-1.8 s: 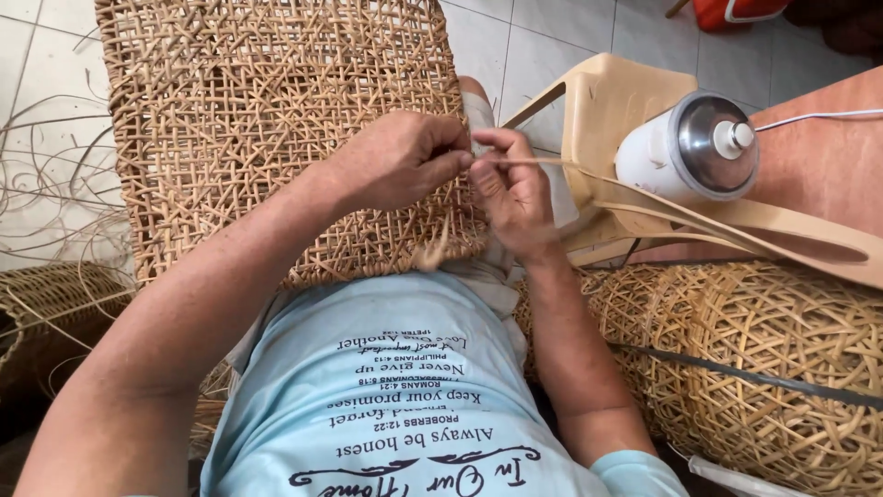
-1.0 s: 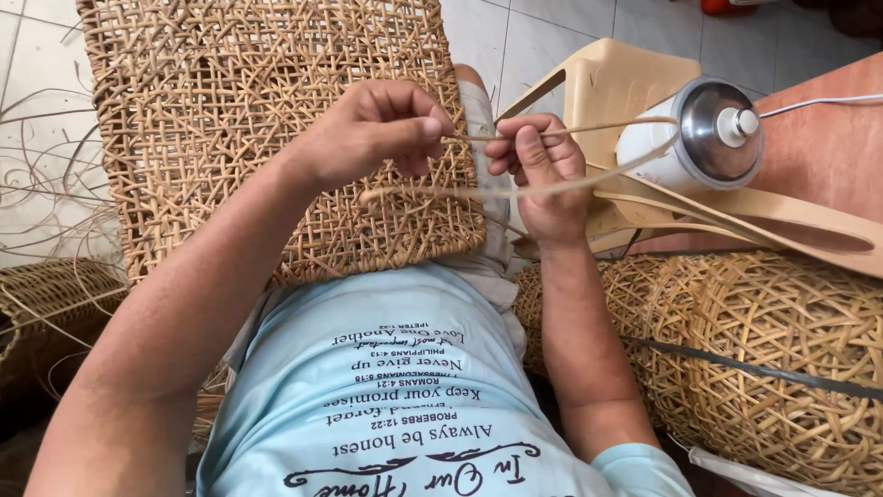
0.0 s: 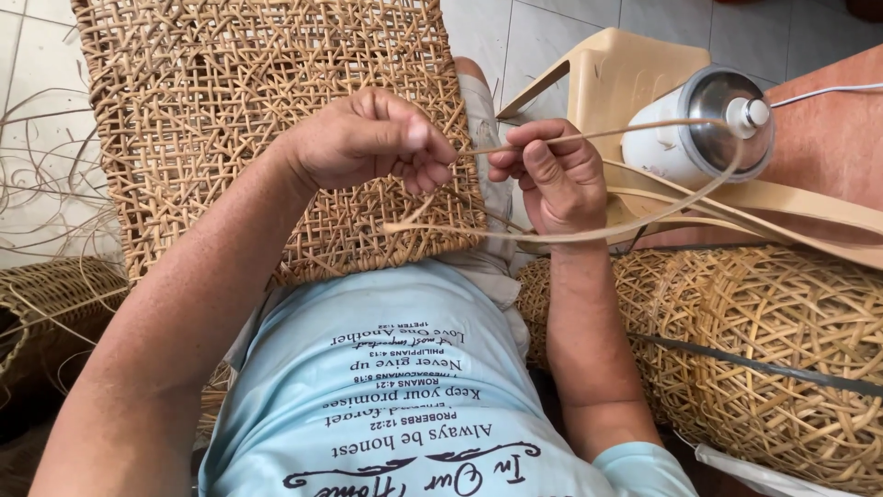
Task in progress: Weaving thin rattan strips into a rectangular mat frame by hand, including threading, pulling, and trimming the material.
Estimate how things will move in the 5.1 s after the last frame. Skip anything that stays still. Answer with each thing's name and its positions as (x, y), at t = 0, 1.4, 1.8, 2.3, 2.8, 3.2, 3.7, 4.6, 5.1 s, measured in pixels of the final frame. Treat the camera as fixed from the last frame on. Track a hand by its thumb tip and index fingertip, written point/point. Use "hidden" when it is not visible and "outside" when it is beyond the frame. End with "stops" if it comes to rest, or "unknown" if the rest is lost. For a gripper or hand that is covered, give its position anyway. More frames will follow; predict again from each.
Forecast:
long thin rattan strip: (628, 128) (671, 179) (670, 199) (670, 204) (668, 205) (667, 202) (666, 193) (666, 200) (665, 236)
left hand: (420, 135)/(444, 150) (472, 160)/(468, 158) (497, 173)/(498, 162) (507, 167)/(509, 149) stops
right hand: (532, 148)/(517, 135) (543, 214)/(534, 205) (527, 210)/(518, 203) (523, 212)/(514, 203) (518, 211)/(507, 208) (520, 211)/(510, 206) (518, 209)/(508, 213) (505, 213)/(496, 217) (507, 220)/(498, 210)

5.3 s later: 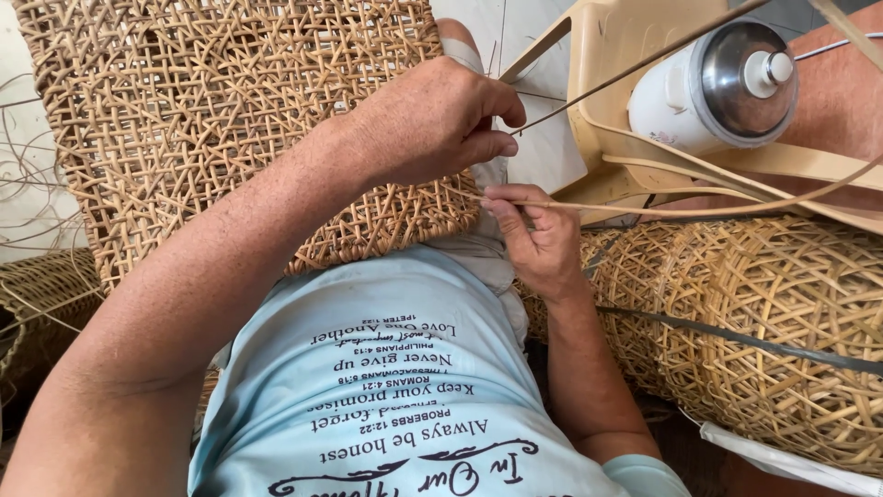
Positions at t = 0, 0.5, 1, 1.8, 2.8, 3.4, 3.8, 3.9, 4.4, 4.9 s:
long thin rattan strip: (676, 214) (675, 259) (676, 257) (587, 228) (642, 217) (646, 220) (648, 220) (650, 220) (665, 235) (672, 249)
left hand: (507, 148)/(508, 126) (496, 148)/(498, 126) (477, 147)/(487, 122) (411, 164)/(442, 136) (458, 113)/(477, 118) (461, 139)/(471, 130) (451, 124)/(471, 115) (425, 121)/(456, 100) (439, 154)/(445, 149) (490, 130)/(493, 122)
right hand: (494, 205)/(487, 193) (478, 210)/(476, 191) (475, 218)/(474, 199) (483, 218)/(480, 201) (532, 178)/(537, 163) (535, 175)/(538, 159) (533, 179)/(533, 163) (536, 179)/(537, 164) (523, 210)/(520, 193) (509, 198)/(504, 186)

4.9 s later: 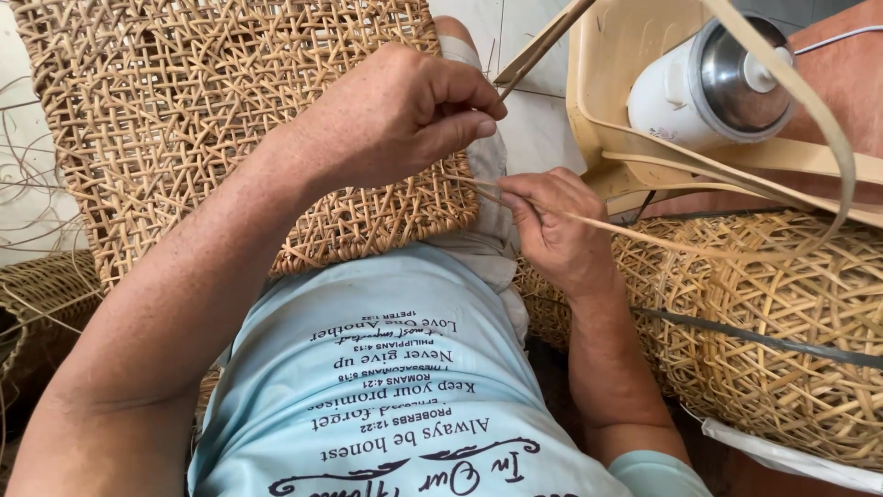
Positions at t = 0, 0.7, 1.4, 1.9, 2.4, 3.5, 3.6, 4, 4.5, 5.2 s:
long thin rattan strip: (669, 244) (673, 224) (487, 181) (586, 60) (564, 90) (547, 78) (546, 72) (512, 52) (496, 41) (559, 84)
left hand: (486, 129)/(488, 122) (482, 121)/(483, 117) (399, 140)/(400, 148) (382, 142)/(380, 146) (387, 121)/(388, 128) (406, 115)/(398, 116) (413, 114)/(406, 112) (410, 101)/(397, 106) (412, 85)/(399, 96) (386, 157)/(415, 183)
right hand: (506, 197)/(502, 185) (520, 181)/(512, 175) (538, 195)/(528, 179) (519, 185)/(511, 175) (497, 168)/(490, 165) (494, 155)/(488, 157) (493, 151)/(487, 153) (479, 127)/(475, 131) (467, 118)/(462, 122) (494, 127)/(485, 125)

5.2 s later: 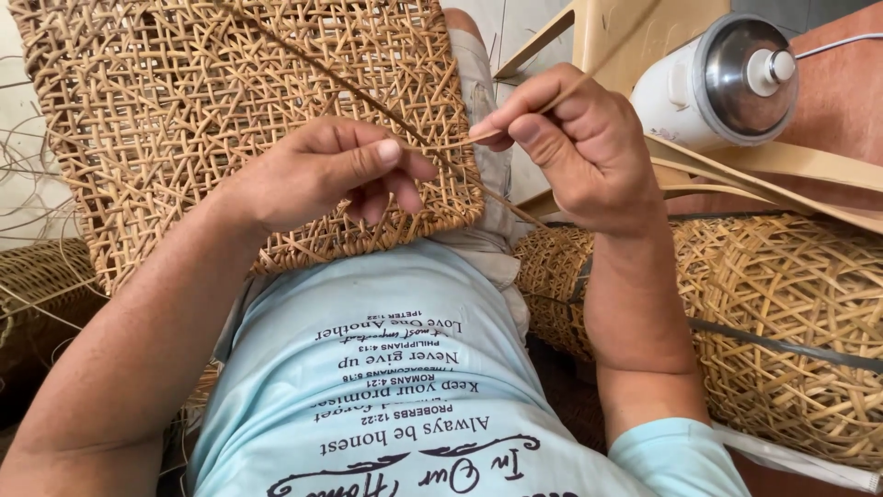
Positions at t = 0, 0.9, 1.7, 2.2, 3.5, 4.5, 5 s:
long thin rattan strip: (579, 83) (621, 87) (626, 86) (625, 88) (310, 52) (300, 55) (302, 55)
left hand: (396, 152)/(424, 179) (383, 140)/(429, 147) (405, 129)/(435, 136) (411, 132)/(437, 138) (375, 106)/(377, 111) (363, 114)/(369, 121) (359, 115)/(365, 122)
right hand: (511, 124)/(501, 122) (516, 132)/(500, 129) (516, 133)/(501, 131) (513, 137)/(499, 135) (523, 167)/(519, 167) (533, 159)/(528, 157) (531, 162)/(525, 159)

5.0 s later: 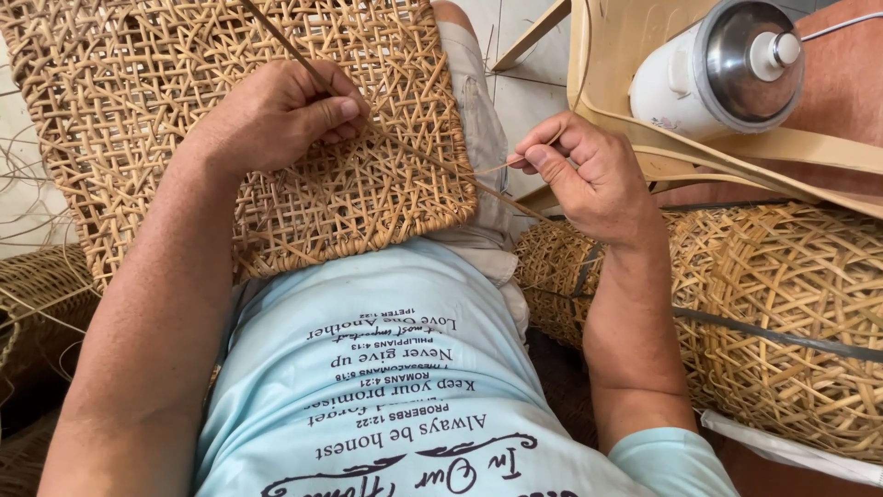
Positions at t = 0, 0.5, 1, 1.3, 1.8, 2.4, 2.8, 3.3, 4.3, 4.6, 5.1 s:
long thin rattan strip: (292, 51) (296, 41) (303, 35) (304, 33) (306, 36) (312, 34) (315, 34) (302, 34) (552, 64) (555, 70) (561, 67)
left hand: (354, 111)/(361, 118) (359, 101)/(362, 111) (362, 95)/(363, 107) (364, 94)/(365, 107) (365, 95)/(364, 106) (367, 93)/(366, 104) (368, 89)/(365, 101) (363, 98)/(362, 108) (339, 116)/(339, 117) (339, 104)/(338, 101) (331, 94)/(329, 85)
right hand: (529, 156)/(523, 153) (513, 160)/(509, 159) (502, 159)/(495, 160) (500, 159)/(493, 160) (500, 160)/(494, 160) (503, 156)/(499, 157) (508, 153)/(504, 151) (508, 156)/(503, 154) (506, 169)/(498, 168) stops

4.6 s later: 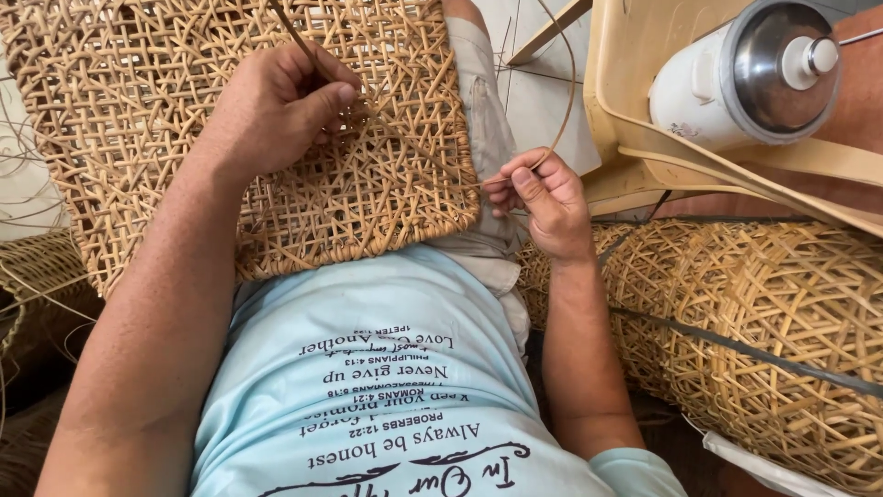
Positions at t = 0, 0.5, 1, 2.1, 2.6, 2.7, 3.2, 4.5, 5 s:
long thin rattan strip: (573, 69) (579, 67) (571, 76) (672, 107) (678, 105) (682, 94) (622, 68) (536, 53) (537, 49)
left hand: (349, 97)/(348, 94) (342, 86)/(340, 77) (338, 101)/(341, 94) (375, 119)/(381, 108) (404, 104)/(414, 95) (401, 92)/(409, 85) (376, 61)/(385, 51) (368, 57)/(376, 46) (368, 55)/(377, 47)
right hand: (517, 173)/(509, 171) (521, 172)/(512, 169) (514, 174)/(504, 171) (565, 159)/(553, 154) (564, 164)/(554, 159) (560, 168)/(552, 161) (529, 172)/(520, 169) (490, 156)/(488, 160) (496, 153)/(490, 159)

